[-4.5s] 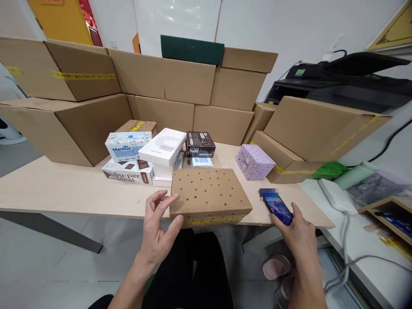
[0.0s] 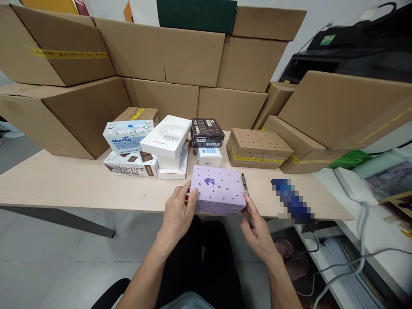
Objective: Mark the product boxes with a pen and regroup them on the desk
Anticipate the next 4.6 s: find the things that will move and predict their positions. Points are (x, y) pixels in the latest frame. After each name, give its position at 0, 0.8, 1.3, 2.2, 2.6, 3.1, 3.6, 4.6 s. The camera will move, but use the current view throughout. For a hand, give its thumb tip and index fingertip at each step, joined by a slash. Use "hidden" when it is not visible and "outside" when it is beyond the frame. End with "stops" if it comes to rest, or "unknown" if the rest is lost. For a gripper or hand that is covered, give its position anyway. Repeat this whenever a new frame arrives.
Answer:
purple dotted box: (218, 190) (221, 185) (222, 184) (218, 185) (217, 185) (217, 185) (226, 186) (227, 188)
black and clear pen: (245, 183) (246, 179) (247, 176) (248, 170) (244, 168) (243, 169) (284, 179) hidden
left hand: (194, 189)/(195, 179) (195, 203)/(193, 190) (207, 195)/(209, 183) (215, 200)/(219, 189) stops
right hand: (243, 215)/(244, 193) (250, 201)/(243, 194) (249, 186)/(242, 180) (229, 167)/(229, 168) (226, 166)/(227, 172) (225, 167)/(226, 173) (267, 172)/(266, 165) (283, 200)/(301, 193)

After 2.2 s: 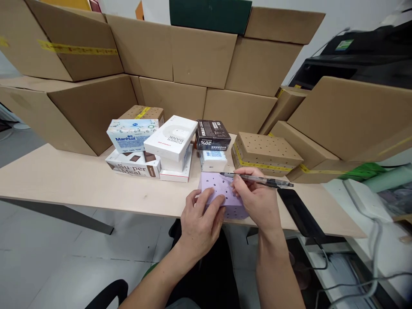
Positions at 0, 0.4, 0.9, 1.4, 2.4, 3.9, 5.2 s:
purple dotted box: (223, 192) (222, 192) (222, 192) (231, 195) (232, 196) stops
black smartphone: (299, 213) (299, 213) (299, 213) (299, 213) (294, 206) (242, 215) (280, 201)
black and clear pen: (257, 179) (253, 177) (252, 177) (295, 192) hidden hidden hidden
left hand: (219, 208)/(223, 197) (218, 208)/(222, 197) (218, 207)/(223, 197) (218, 207)/(221, 198) (219, 207)/(222, 197) (248, 226)/(238, 213) (205, 208)/(213, 198)
right hand: (236, 174)/(235, 175) (233, 173)/(233, 179) (231, 174)/(232, 180) (276, 182)/(275, 174) (289, 211)/(309, 205) (232, 229)/(273, 220) (276, 207)/(292, 193)

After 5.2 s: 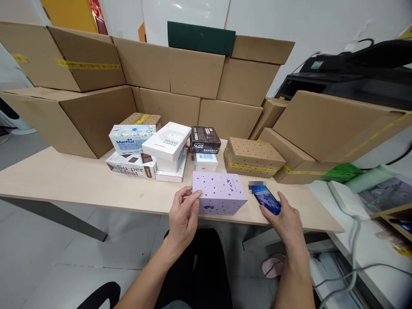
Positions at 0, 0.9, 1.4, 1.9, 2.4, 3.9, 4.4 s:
purple dotted box: (218, 192) (210, 199) (284, 141) stops
dark brown 20% snack box: (205, 140) (205, 140) (205, 140) (209, 141) (213, 142) (207, 192) (207, 192)
left hand: (195, 202)/(202, 192) (178, 193)/(180, 183) (196, 181)/(194, 171) unknown
right hand: (263, 205)/(278, 192) (224, 221)/(242, 186) (277, 150)/(315, 139) (276, 174)/(303, 163) (259, 198)/(270, 186) (229, 205)/(229, 196) (229, 206)/(229, 196)

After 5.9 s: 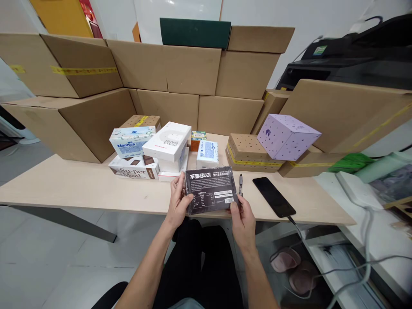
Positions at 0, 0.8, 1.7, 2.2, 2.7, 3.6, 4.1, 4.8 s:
black and clear pen: (241, 186) (241, 186) (241, 194) (241, 197) (243, 198) (252, 202) (240, 203) (258, 200)
dark brown 20% snack box: (211, 191) (213, 190) (215, 186) (217, 183) (217, 185) (212, 191) (210, 191) (215, 189)
left hand: (190, 192)/(183, 172) (188, 190)/(192, 177) (180, 180)/(188, 169) (200, 188)/(198, 173) (201, 190)/(198, 176) (202, 197)/(199, 183) (202, 196)/(200, 183) (200, 191)/(198, 178)
right hand: (233, 204)/(233, 194) (236, 211)/(240, 195) (239, 191)/(240, 181) (243, 189)/(245, 188) unknown

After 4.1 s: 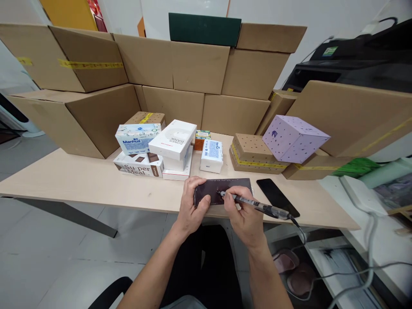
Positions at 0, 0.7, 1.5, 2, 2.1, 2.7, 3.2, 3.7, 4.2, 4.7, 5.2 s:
black smartphone: (278, 197) (278, 197) (273, 195) (272, 196) (276, 196) (239, 203) (231, 202) (232, 202) (234, 202) (244, 201) (276, 202)
black and clear pen: (255, 204) (266, 201) (242, 198) stops
dark brown 20% snack box: (221, 191) (225, 190) (221, 181) (213, 182) (213, 182) (213, 182) (213, 182) (213, 182) (213, 182) (213, 182) (220, 182)
left hand: (208, 196)/(206, 182) (206, 190)/(205, 177) (204, 168)/(201, 159) (200, 199)/(195, 184) (209, 210)/(211, 197) (237, 220)/(233, 198) (236, 210)/(229, 198) (237, 208)/(228, 195) (240, 209)/(229, 195) (238, 212)/(231, 193) (196, 193)/(187, 170)
right hand: (227, 195)/(226, 195) (259, 192)/(255, 181) (266, 202)/(285, 190) (270, 203)/(290, 192) (271, 204)/(294, 193) (230, 219)/(262, 201) (226, 216)/(252, 202) (224, 214)/(253, 200) (224, 214)/(253, 200) (233, 213)/(265, 199) (269, 207)/(294, 197)

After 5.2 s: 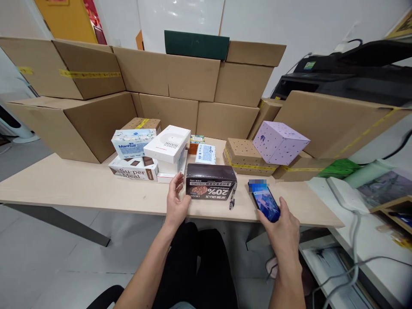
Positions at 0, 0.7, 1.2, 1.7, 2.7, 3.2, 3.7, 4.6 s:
dark brown 20% snack box: (210, 182) (212, 183) (221, 185) (257, 137) stops
small white and blue tissue pack: (205, 154) (205, 154) (205, 154) (205, 154) (204, 185) (203, 188) (206, 191) (208, 187)
left hand: (190, 194)/(181, 173) (193, 195)/(191, 175) (192, 195)/(192, 180) (197, 196)/(200, 185) (197, 206)/(199, 184) (188, 196)/(189, 186) (182, 202)/(185, 193) (190, 201)/(187, 186)
right hand: (259, 207)/(282, 196) (257, 206)/(270, 194) (234, 207)/(243, 190) (247, 149)/(276, 140) (244, 192)/(247, 188) (224, 191)/(225, 189) (225, 207)/(229, 204) (230, 203)/(229, 195)

